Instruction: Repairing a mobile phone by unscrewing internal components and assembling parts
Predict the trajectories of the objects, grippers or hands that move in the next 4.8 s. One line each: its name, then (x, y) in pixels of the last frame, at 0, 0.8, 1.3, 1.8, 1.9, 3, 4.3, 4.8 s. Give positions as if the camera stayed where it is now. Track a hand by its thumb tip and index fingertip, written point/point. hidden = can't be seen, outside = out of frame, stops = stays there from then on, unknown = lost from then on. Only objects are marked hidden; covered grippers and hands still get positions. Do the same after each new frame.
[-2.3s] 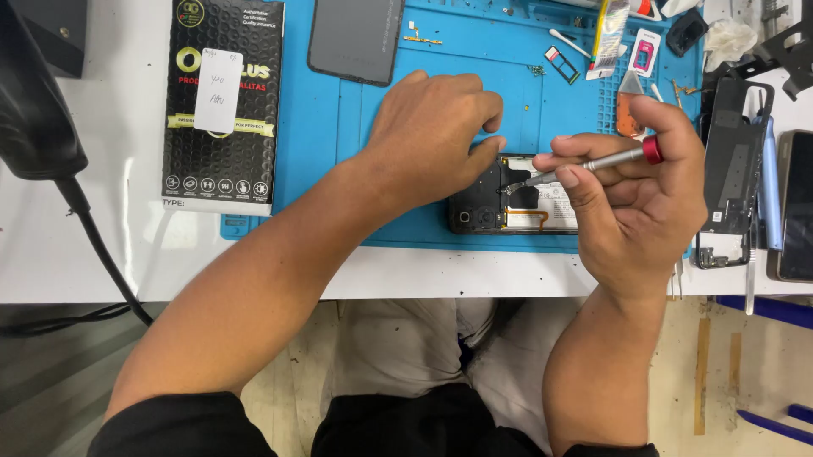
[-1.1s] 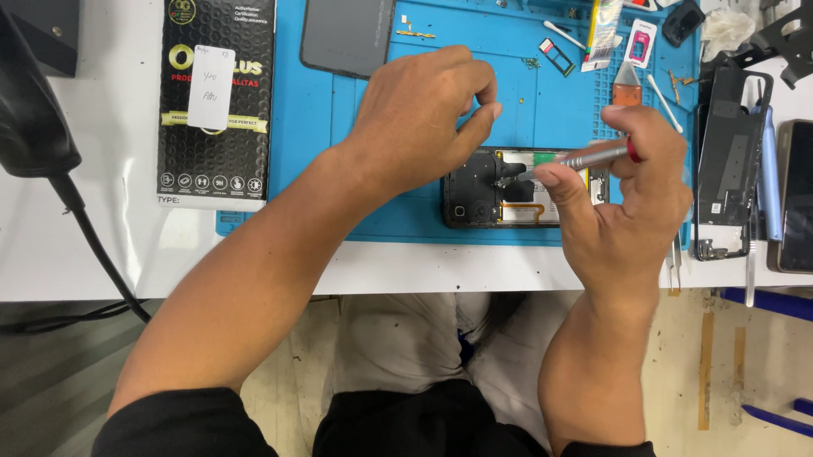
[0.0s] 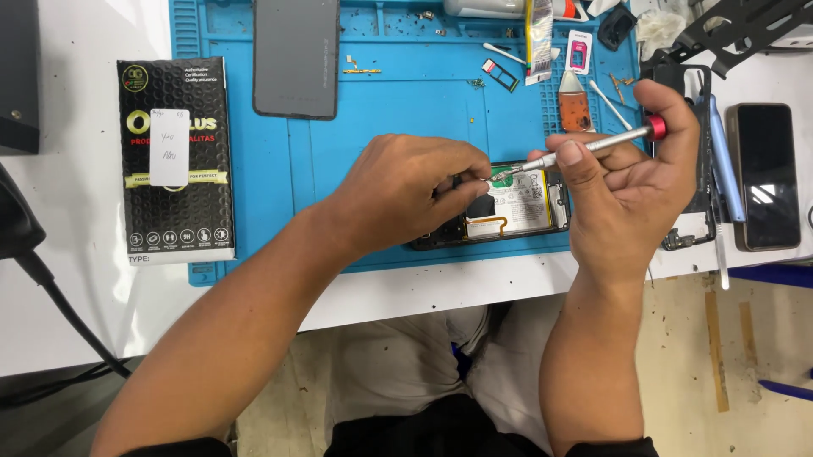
silver precision screwdriver with red cap: (579, 150) (579, 146) (589, 146) (609, 151) (607, 151) (579, 159) (506, 135) (501, 141)
left hand: (482, 185)/(482, 180) (489, 176)/(492, 176) (485, 159)/(492, 148) (486, 148)/(500, 159) (484, 147)/(499, 160) (462, 134)/(488, 125) (436, 119)/(461, 104) (431, 115)/(459, 103)
right hand: (565, 136)/(636, 91) (546, 139)/(622, 97) (575, 131)/(650, 100) (603, 139)/(694, 114) (604, 137)/(692, 113) (556, 155)/(638, 123) (486, 145)/(518, 98) (490, 157)/(512, 93)

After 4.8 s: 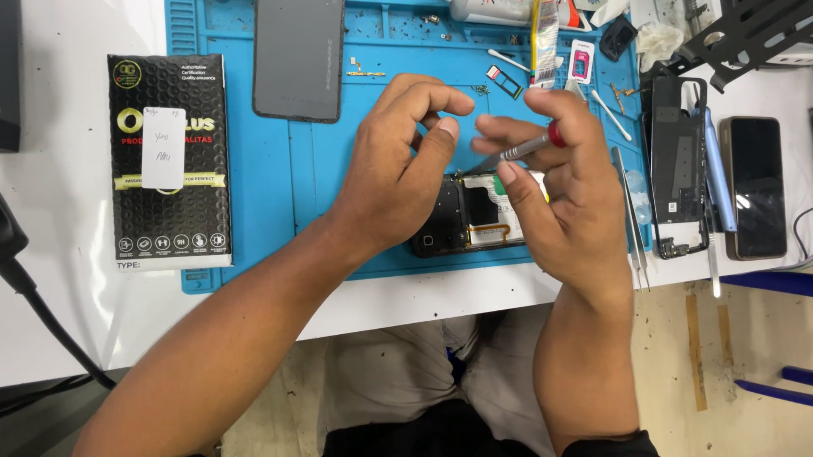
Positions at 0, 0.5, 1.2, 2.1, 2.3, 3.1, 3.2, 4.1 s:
silver precision screwdriver with red cap: (516, 151) (524, 157) (520, 157) (586, 150) (590, 149) (604, 148) (604, 148) (595, 163)
left hand: (444, 122)/(472, 111) (450, 125)/(474, 112) (447, 128)/(475, 111) (484, 177)/(488, 171) (485, 176)/(487, 175) (482, 165)/(489, 168) (482, 165)/(489, 166) (472, 180)/(485, 173)
right hand: (504, 167)/(529, 103) (496, 163)/(539, 119) (496, 160)/(544, 114) (564, 160)/(642, 98) (569, 158)/(647, 97) (592, 155)/(684, 103) (588, 155)/(679, 104) (575, 162)/(672, 120)

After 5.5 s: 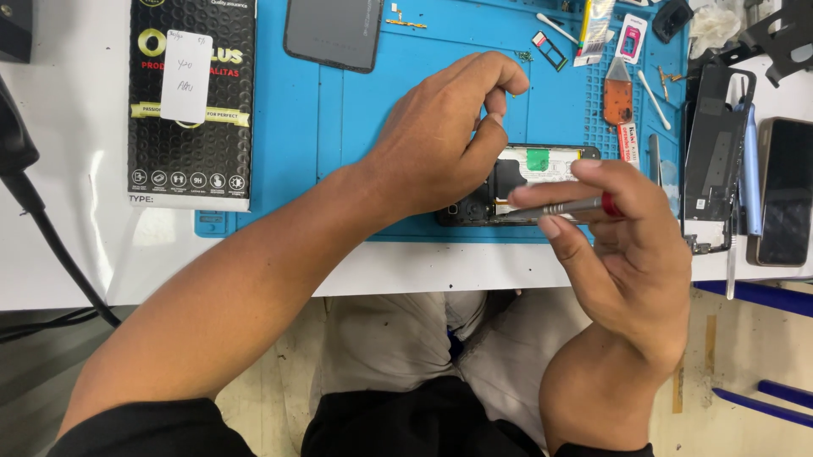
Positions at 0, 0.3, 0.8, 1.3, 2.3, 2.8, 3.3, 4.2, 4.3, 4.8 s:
silver precision screwdriver with red cap: (559, 208) (560, 207) (562, 204) (568, 202) (564, 203) (550, 207) (553, 220) (581, 203) (586, 193) (607, 185)
left hand: (486, 122)/(516, 97) (489, 122)/(521, 94) (486, 123)/(518, 95) (486, 126)/(519, 98) (487, 125)/(522, 95) (488, 125)/(522, 96) (507, 126)/(539, 101) (515, 178)/(527, 177) (506, 184)/(536, 168) (514, 202)/(510, 192)
right hand: (551, 220)/(580, 169) (550, 225)/(581, 168) (548, 216)/(586, 157) (533, 204)/(586, 162) (555, 213)/(598, 148) (520, 212)/(560, 175) (523, 234)/(546, 183) (557, 210)/(587, 146) (549, 208)/(620, 130) (585, 190)/(693, 136)

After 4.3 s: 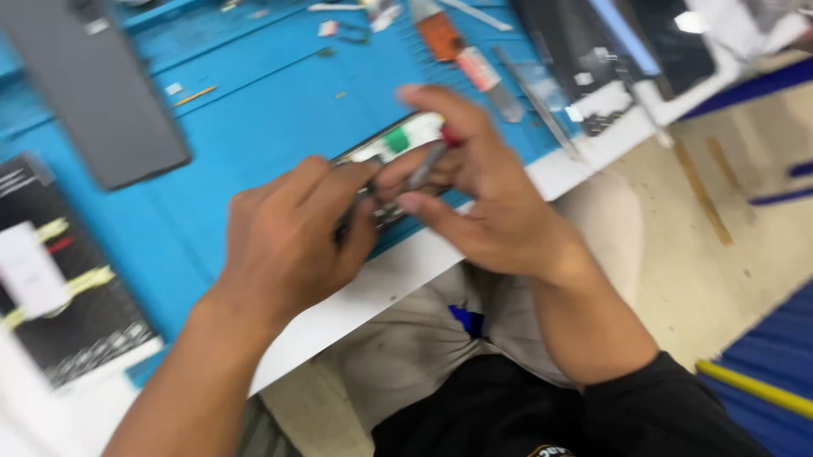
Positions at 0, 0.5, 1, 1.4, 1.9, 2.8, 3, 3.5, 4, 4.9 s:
silver precision screwdriver with red cap: (422, 171) (448, 145) (447, 141) (444, 143) (454, 136) (455, 147) (454, 147) (451, 156) (395, 222) (378, 223)
left hand: (360, 196)/(375, 167) (375, 210)/(365, 203) (362, 200)/(365, 211) (357, 205)/(365, 213) (344, 195)/(353, 210) (343, 204)/(351, 217) (341, 204)/(352, 212) (331, 216)/(344, 226) (282, 195)/(301, 209) (288, 195)/(309, 207)
right hand: (401, 202)/(412, 97) (431, 161)/(489, 57) (422, 164)/(483, 68) (419, 170)/(469, 69) (435, 156)/(490, 67) (427, 160)/(506, 83) (423, 158)/(505, 82) (422, 165)/(501, 87) (378, 225)/(404, 176) (380, 239)/(390, 175)

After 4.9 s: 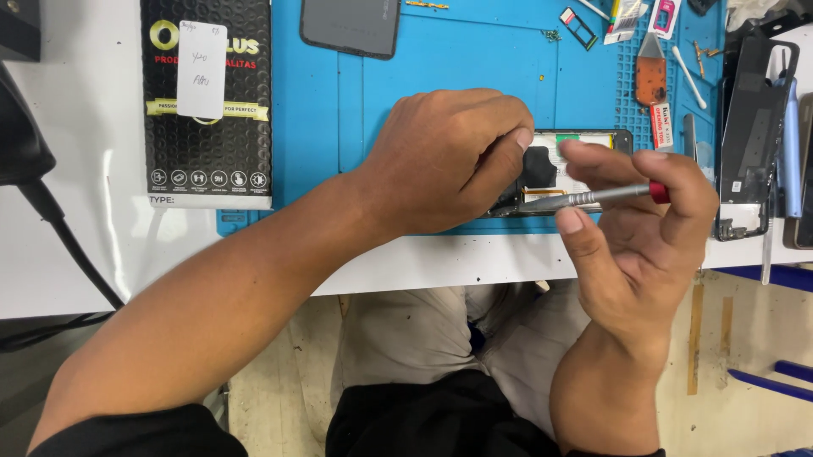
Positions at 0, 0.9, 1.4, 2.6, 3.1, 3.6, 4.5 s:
silver precision screwdriver with red cap: (584, 198) (582, 209) (580, 207) (641, 180) (654, 179) (665, 177) (682, 179)
left hand: (515, 131)/(509, 153) (520, 135)/(517, 147) (517, 132)/(522, 145) (520, 185)/(531, 184) (530, 176)/(531, 183) (533, 170)/(532, 181) (537, 161)/(535, 173)
right hand: (566, 214)/(642, 160) (555, 206)/(635, 176) (546, 234)/(634, 173) (607, 182)/(723, 136) (614, 182)/(729, 139) (627, 178)/(739, 142) (657, 176)/(784, 150)

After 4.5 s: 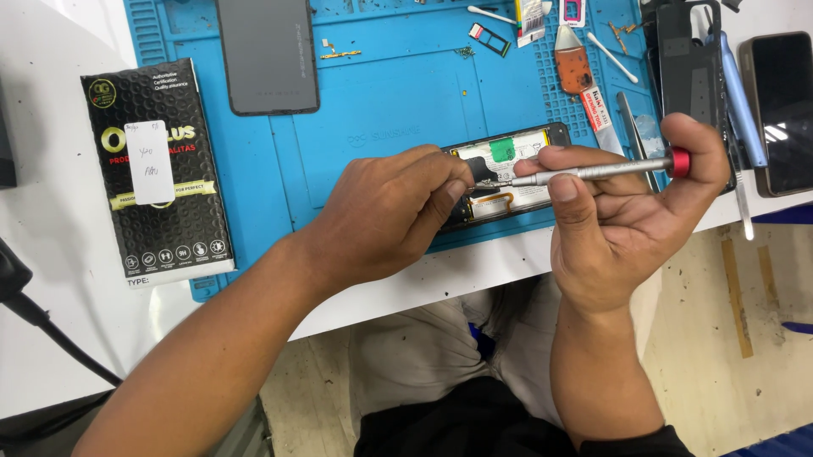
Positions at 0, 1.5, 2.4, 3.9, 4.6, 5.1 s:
silver precision screwdriver with red cap: (582, 174) (481, 224) (481, 223) (467, 227) stops
left hand: (452, 182)/(458, 191) (409, 166)/(426, 167) (411, 168)/(433, 168) (411, 167)/(432, 168) (414, 165)/(434, 151) (413, 163)/(435, 150)
right hand: (561, 175)/(661, 131) (465, 222)/(516, 188) (465, 225)/(516, 185) (453, 245)/(491, 194) (459, 231)/(501, 184) (470, 239)/(497, 186)

